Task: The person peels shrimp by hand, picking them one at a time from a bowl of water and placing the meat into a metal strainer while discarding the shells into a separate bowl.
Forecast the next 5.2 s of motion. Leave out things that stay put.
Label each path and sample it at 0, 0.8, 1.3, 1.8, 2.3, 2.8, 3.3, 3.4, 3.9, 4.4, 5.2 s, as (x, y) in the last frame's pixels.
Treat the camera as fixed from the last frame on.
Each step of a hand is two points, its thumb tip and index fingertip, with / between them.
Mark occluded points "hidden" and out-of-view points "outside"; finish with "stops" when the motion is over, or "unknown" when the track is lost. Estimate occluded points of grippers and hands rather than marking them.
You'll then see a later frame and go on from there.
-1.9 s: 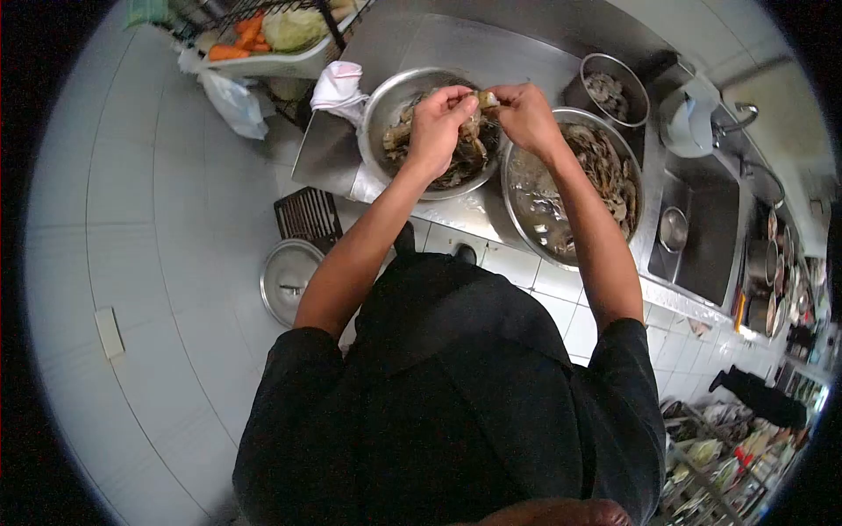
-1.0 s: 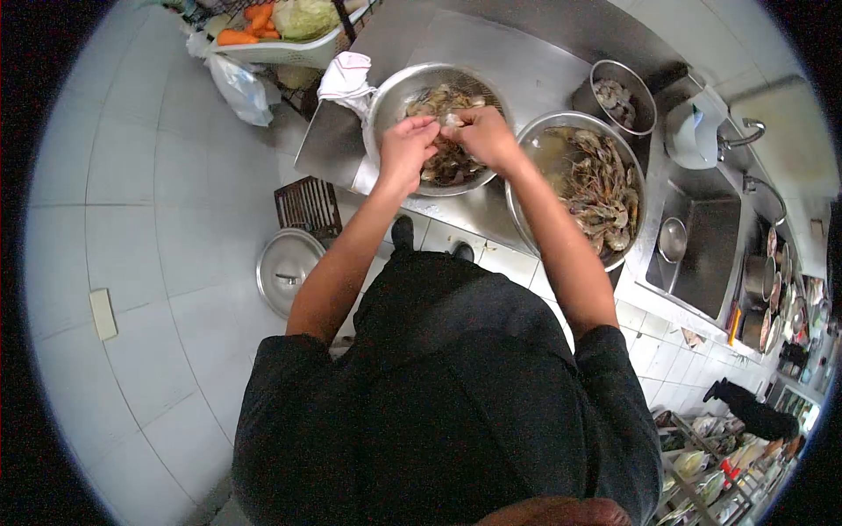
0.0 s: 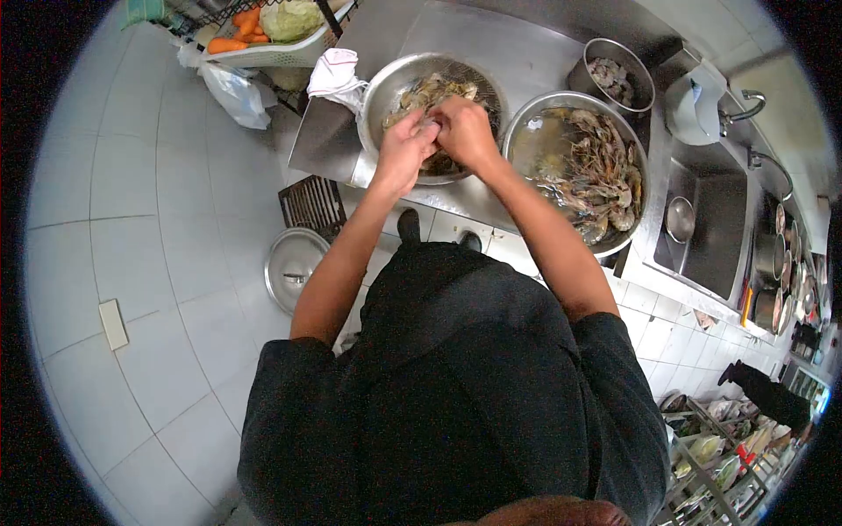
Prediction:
raw shrimp: (430, 124) (410, 117) (423, 117) (431, 109) (435, 112) (412, 128) (418, 136) (422, 137) (420, 130) (400, 144) (415, 144)
left hand: (433, 123)/(431, 110) (403, 101)/(410, 100) (434, 127)/(423, 109) (424, 127)/(414, 127) (449, 115)/(452, 96) (417, 119)/(416, 101) (411, 121)/(421, 113) (414, 122)/(424, 114) (414, 132)/(409, 106) (401, 129)/(403, 120) (416, 136)/(410, 116)
right hand: (441, 122)/(436, 111) (423, 127)/(410, 92) (445, 120)/(431, 98) (452, 112)/(443, 87) (452, 114)/(438, 96) (455, 96)/(448, 84) (427, 137)/(413, 116) (428, 138)/(416, 117) (434, 118)/(427, 103) (413, 135)/(394, 115) (428, 141)/(422, 127)

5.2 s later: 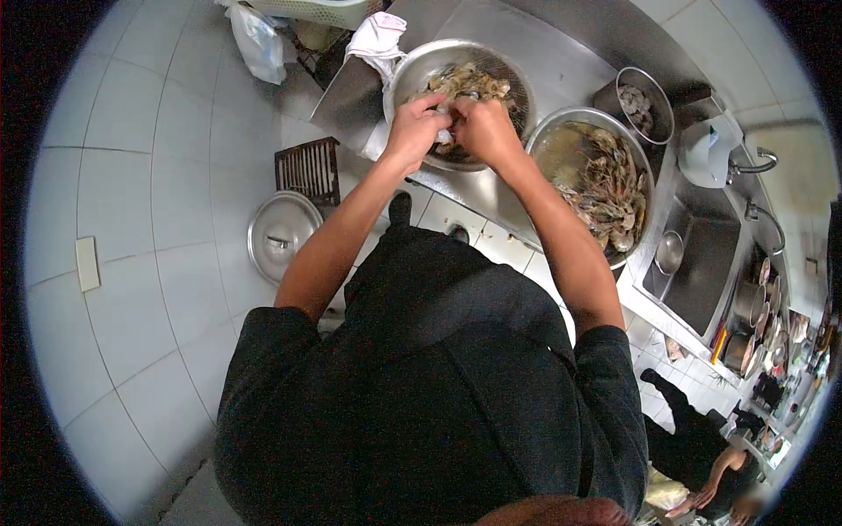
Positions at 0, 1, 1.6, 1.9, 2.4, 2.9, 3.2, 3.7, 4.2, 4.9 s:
raw shrimp: (445, 126) (435, 111) (401, 109) (423, 112) (504, 135) hidden hidden hidden hidden hidden
raw shrimp: hidden hidden hidden hidden hidden hidden hidden (572, 149) (574, 95) (430, 81)
left hand: (449, 118)/(445, 97) (437, 100)/(437, 97) (389, 99)/(388, 98) (424, 103)/(425, 98) (494, 143)/(497, 125) (534, 166)/(531, 157) (544, 212)/(542, 200) (576, 157)/(571, 133) (571, 95)/(571, 83) (422, 75)/(428, 72)
right hand: (459, 126)/(456, 111) (441, 111)/(434, 96) (495, 50)/(496, 41) (447, 96)/(447, 83) (521, 136)/(518, 135) (632, 124)/(637, 119) (565, 178)/(560, 171) (576, 171)/(573, 155) (577, 110)/(583, 84) (439, 92)/(436, 78)

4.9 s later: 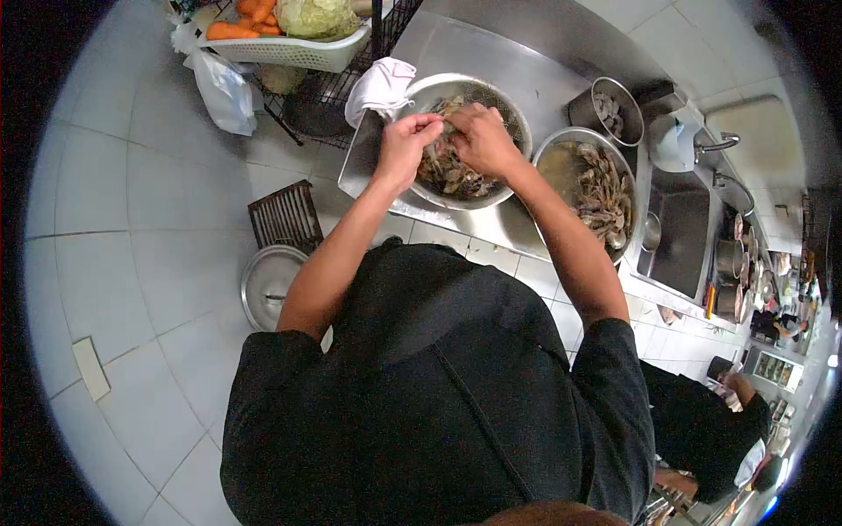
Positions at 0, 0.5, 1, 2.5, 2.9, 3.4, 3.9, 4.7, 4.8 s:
raw shrimp: (445, 129) (447, 138) (444, 127) (477, 131) (448, 134) (432, 141) (433, 167) (434, 156) (434, 157)
left hand: (438, 124)/(441, 120) (440, 127)/(447, 129) (435, 119)/(441, 118) (479, 126)/(485, 128) (442, 134)/(442, 122) (428, 127)/(423, 120) (439, 158)/(454, 146) (443, 159)/(439, 125) (442, 162)/(435, 126)
right hand: (456, 141)/(449, 125) (474, 143)/(455, 127) (471, 118)/(479, 100) (481, 138)/(487, 134) (472, 126)/(475, 121) (441, 153)/(431, 124) (444, 174)/(438, 154) (456, 139)/(453, 128) (460, 131)/(459, 123)

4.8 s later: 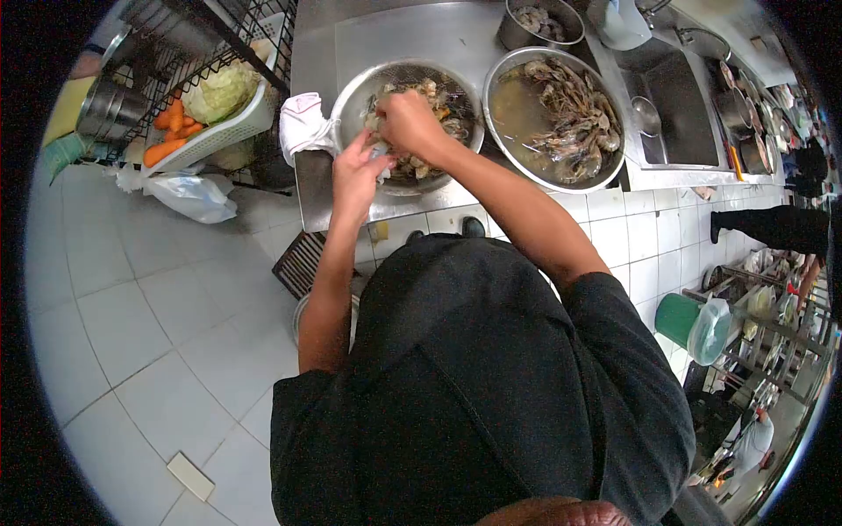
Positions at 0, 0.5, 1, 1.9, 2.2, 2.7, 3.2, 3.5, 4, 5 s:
raw shrimp: (380, 156) (372, 169) (381, 172) (381, 146) (371, 146) (492, 54) hidden hidden hidden hidden
raw shrimp: hidden hidden hidden hidden hidden hidden hidden (603, 114) (532, 108) (396, 135)
left hand: (386, 158)/(366, 129) (373, 151)/(360, 140) (382, 153)/(374, 137) (376, 143)/(375, 133) (370, 143)/(363, 132) (486, 35)/(479, 31) (589, 46)/(584, 49) (563, 102)/(559, 98) (535, 117)/(527, 101) (389, 128)/(389, 121)
right hand: (390, 120)/(387, 113) (390, 166)/(386, 157) (393, 164)/(393, 156) (399, 127)/(394, 121) (425, 100)/(418, 89) (527, 150)/(526, 138) (619, 133)/(617, 124) (607, 125)/(609, 116) (538, 123)/(542, 102) (404, 140)/(399, 128)

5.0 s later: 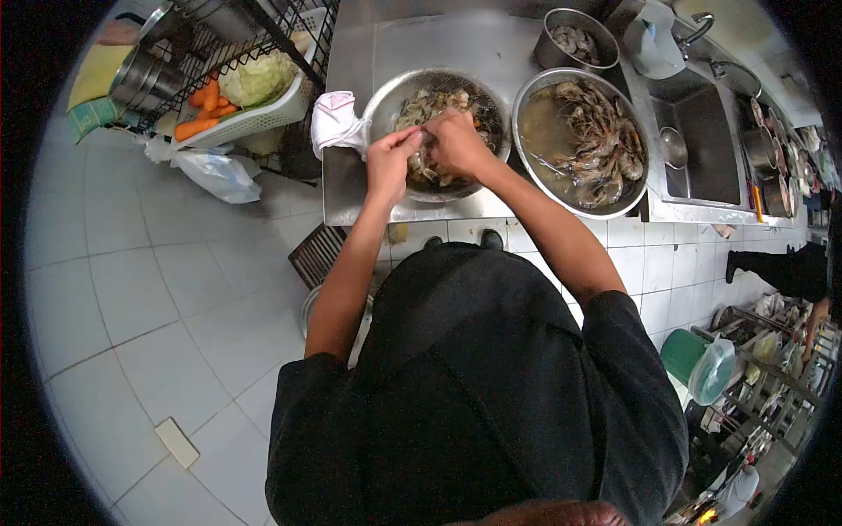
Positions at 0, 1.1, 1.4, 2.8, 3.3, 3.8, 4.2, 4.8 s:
raw shrimp: (424, 142) (530, 92) hidden (459, 117) (443, 123) (433, 127) (419, 118) (437, 144)
left hand: (417, 134)/(418, 127) (531, 96)/(527, 75) (550, 130)/(548, 128) (457, 103)/(462, 99) (439, 112)/(444, 104) (421, 131)/(421, 115) (412, 119)/(411, 108) (442, 134)/(452, 124)
right hand: (431, 148)/(427, 135) (541, 132)/(542, 128) (575, 164)/(580, 159) (467, 113)/(467, 110) (453, 128)/(449, 117) (473, 91)/(473, 86) (439, 124)/(423, 97) (445, 148)/(441, 133)

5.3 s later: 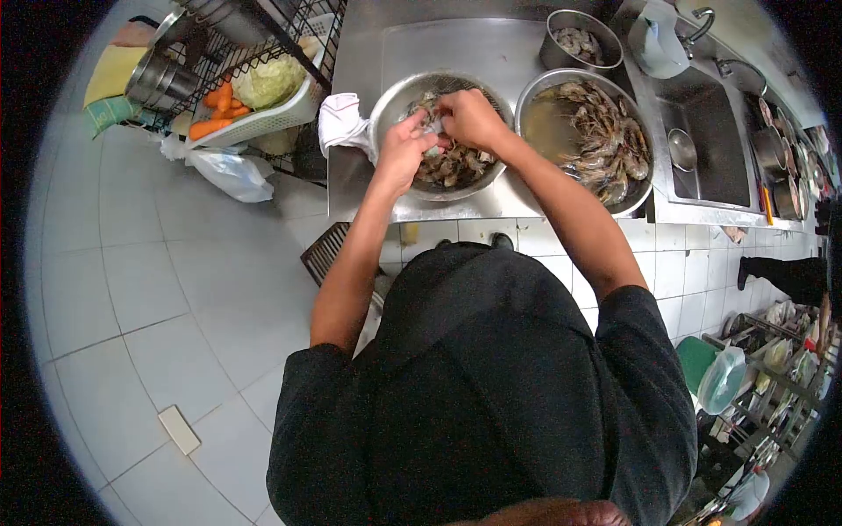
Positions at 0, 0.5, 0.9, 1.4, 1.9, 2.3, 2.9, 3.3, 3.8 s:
raw shrimp: (432, 131) (413, 140) (432, 147) (436, 134) (421, 138) (443, 141) (432, 144) (549, 78) hidden
left hand: (437, 138)/(425, 112) (406, 135)/(400, 125) (432, 133)/(429, 123) (437, 140)/(434, 120) (412, 129)/(418, 121) (441, 138)/(440, 129) (425, 140)/(421, 132) (547, 61)/(549, 61) (566, 148)/(558, 125)
right hand: (447, 118)/(438, 110) (441, 116)/(429, 101) (447, 153)/(448, 139) (451, 117)/(459, 106) (426, 138)/(417, 117) (464, 138)/(459, 126) (472, 126)/(462, 114) (602, 190)/(600, 180) (627, 197)/(625, 181)

